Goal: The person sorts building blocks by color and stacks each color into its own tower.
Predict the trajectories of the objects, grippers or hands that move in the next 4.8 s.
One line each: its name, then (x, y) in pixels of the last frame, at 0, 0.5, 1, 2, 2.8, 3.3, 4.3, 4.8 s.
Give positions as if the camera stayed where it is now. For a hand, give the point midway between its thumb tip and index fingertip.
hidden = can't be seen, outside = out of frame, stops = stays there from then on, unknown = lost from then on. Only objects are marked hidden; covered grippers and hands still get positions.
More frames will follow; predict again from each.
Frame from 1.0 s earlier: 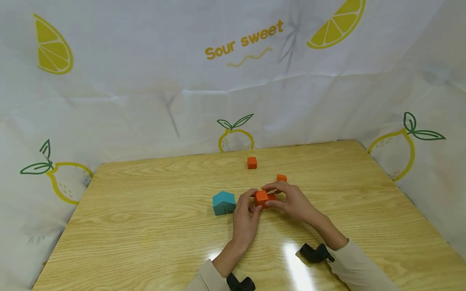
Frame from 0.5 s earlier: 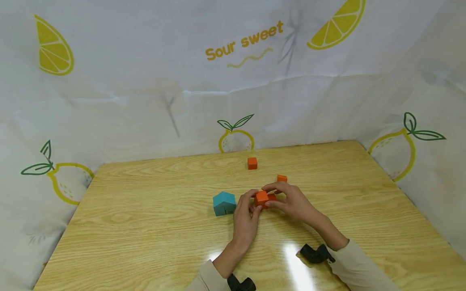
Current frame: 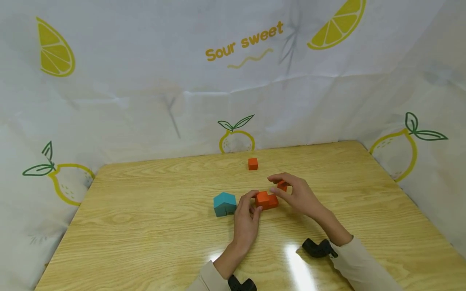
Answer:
orange cube block: (253, 164) (253, 164) (253, 164) (253, 164) (254, 165) (256, 166) (260, 166) (267, 174)
right hand: (275, 186) (271, 170) (265, 166) (260, 164) (261, 164) (263, 164) (268, 166) (276, 174)

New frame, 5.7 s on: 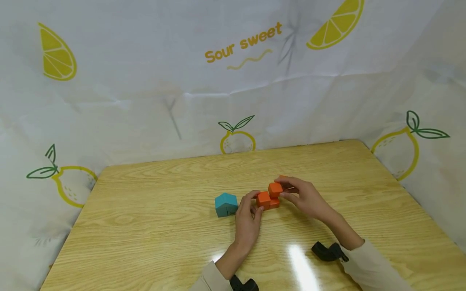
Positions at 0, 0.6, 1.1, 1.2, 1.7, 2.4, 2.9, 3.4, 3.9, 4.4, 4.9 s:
orange triangular block: (282, 179) (282, 179) (282, 179) (282, 179) (282, 179) (282, 179) (282, 179) (282, 179) (282, 179) (283, 187) (283, 190)
right hand: (284, 189) (285, 193) (283, 196) (283, 196) (283, 197) (282, 196) (283, 196) (290, 192) (295, 184) (294, 184) (290, 188)

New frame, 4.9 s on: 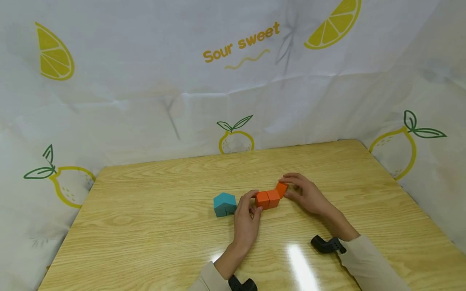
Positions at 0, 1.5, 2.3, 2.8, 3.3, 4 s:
orange triangular block: (281, 189) (281, 187) (279, 183) (272, 188) (267, 192) (267, 193)
right hand: (288, 188) (292, 187) (290, 184) (282, 189) (278, 193) (276, 194)

